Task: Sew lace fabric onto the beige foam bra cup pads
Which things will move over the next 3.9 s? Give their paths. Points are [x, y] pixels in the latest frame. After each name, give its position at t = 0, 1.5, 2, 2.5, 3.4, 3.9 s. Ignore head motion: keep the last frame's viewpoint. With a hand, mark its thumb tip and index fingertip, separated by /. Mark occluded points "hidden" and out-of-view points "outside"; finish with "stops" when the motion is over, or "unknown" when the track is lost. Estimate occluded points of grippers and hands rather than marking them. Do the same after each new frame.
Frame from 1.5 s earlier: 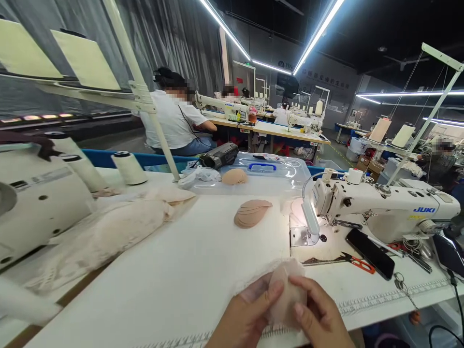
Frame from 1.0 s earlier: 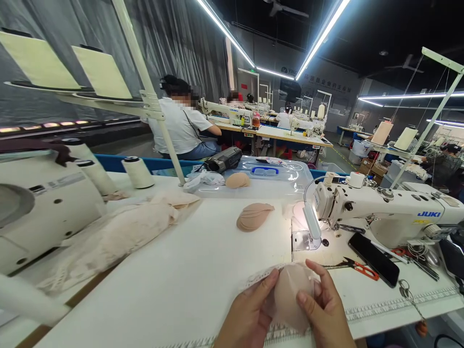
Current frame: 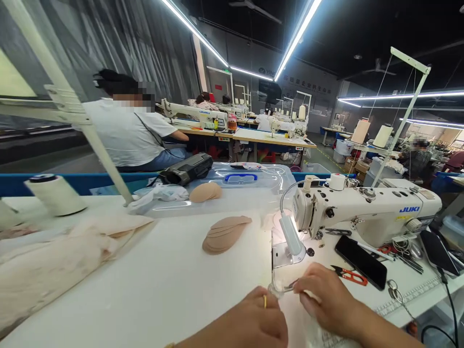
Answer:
pale cup pad with lace: [294, 314] [300, 293] [295, 283] [293, 275] [288, 266] [289, 265]
left hand: [284, 338]/outside [276, 301]/[283, 305] unknown
right hand: [299, 294]/[290, 291] [308, 262]/[296, 267] [311, 263]/[298, 269] [317, 261]/[306, 267] [298, 277]/[295, 266] [312, 258]/[307, 266]

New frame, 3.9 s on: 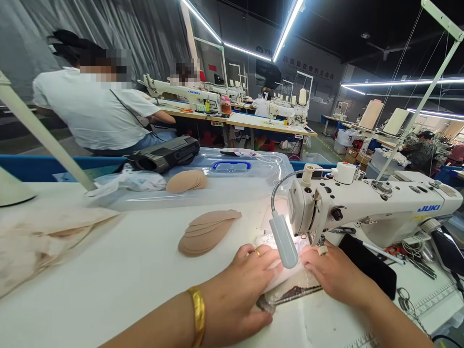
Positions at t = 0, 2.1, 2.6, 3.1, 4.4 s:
pale cup pad with lace: [284, 271] [285, 263] [286, 262] [286, 261] [274, 236]
right hand: [311, 262]/[306, 272] [310, 249]/[304, 254] [310, 250]/[303, 254] [310, 254]/[303, 257] [306, 263]/[304, 270]

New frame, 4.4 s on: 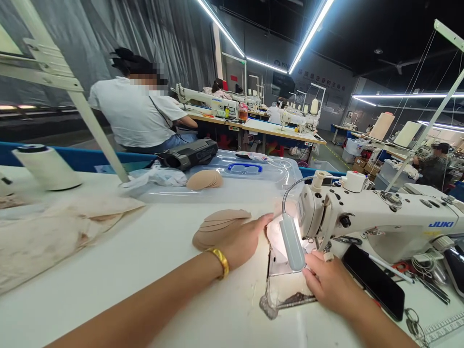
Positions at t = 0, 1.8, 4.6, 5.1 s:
pale cup pad with lace: [280, 239] [267, 227] stops
right hand: [309, 270]/[308, 277] [305, 273]/[300, 277] [308, 269]/[302, 276] [308, 299]/[305, 312]

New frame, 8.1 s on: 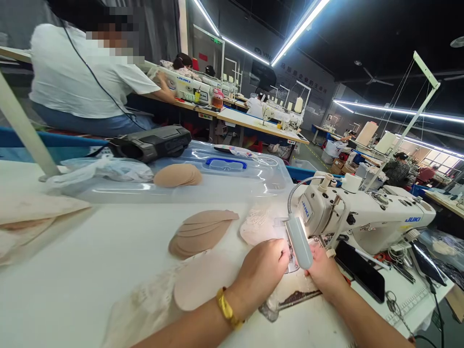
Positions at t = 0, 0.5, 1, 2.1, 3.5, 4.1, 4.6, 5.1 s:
pale cup pad with lace: [260, 225] [260, 225] [260, 225] [262, 223] hidden [254, 240] [266, 233] [263, 230]
orange-handled thread snips: hidden hidden hidden [310, 258] hidden hidden hidden [341, 272]
left hand: [285, 252]/[278, 263] [286, 252]/[278, 263] [288, 252]/[278, 262] [271, 248]/[276, 262] unknown
right hand: [294, 256]/[294, 264] [296, 258]/[295, 264] [296, 258]/[297, 265] [315, 274]/[310, 282] [313, 264]/[303, 270] [312, 259]/[304, 266] [312, 260]/[302, 265] [329, 242]/[323, 240]

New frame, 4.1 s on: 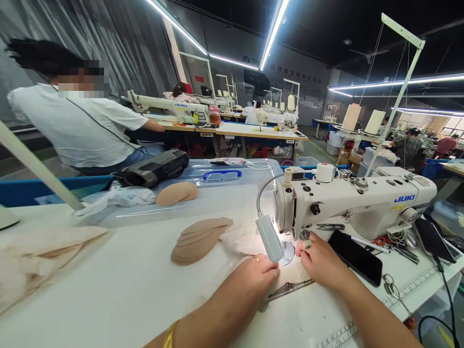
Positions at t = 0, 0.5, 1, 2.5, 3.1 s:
pale cup pad with lace: [245, 242] [251, 234] [256, 231] [200, 302] [227, 298]
dark metal thread snips: [331, 226] [331, 226] hidden [243, 307] [261, 315]
left hand: [256, 291]/[270, 292] [275, 261]/[277, 277] [265, 259]/[268, 264] outside/[228, 323] outside/[225, 333]
right hand: [306, 252]/[298, 259] [306, 252]/[298, 258] [324, 234]/[320, 231] [261, 305]/[262, 307] [266, 313]/[273, 304]

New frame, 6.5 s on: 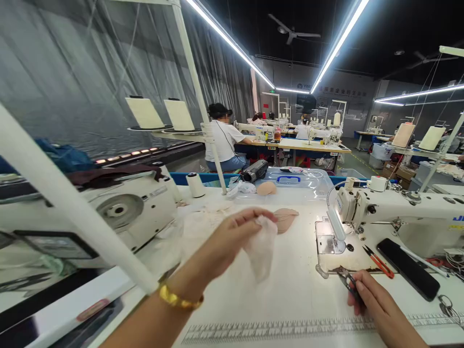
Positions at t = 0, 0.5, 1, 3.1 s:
dark metal thread snips: [349, 283] [319, 279] [372, 251] hidden
sheer lace fabric piece: [261, 246] [301, 296] [301, 260] hidden
left hand: [268, 222]/[273, 218] [314, 281]/[314, 257] [262, 237]/[259, 238] [273, 201]/[271, 199]
right hand: [354, 280]/[347, 293] [322, 279]/[326, 288] [371, 267]/[370, 259] unknown

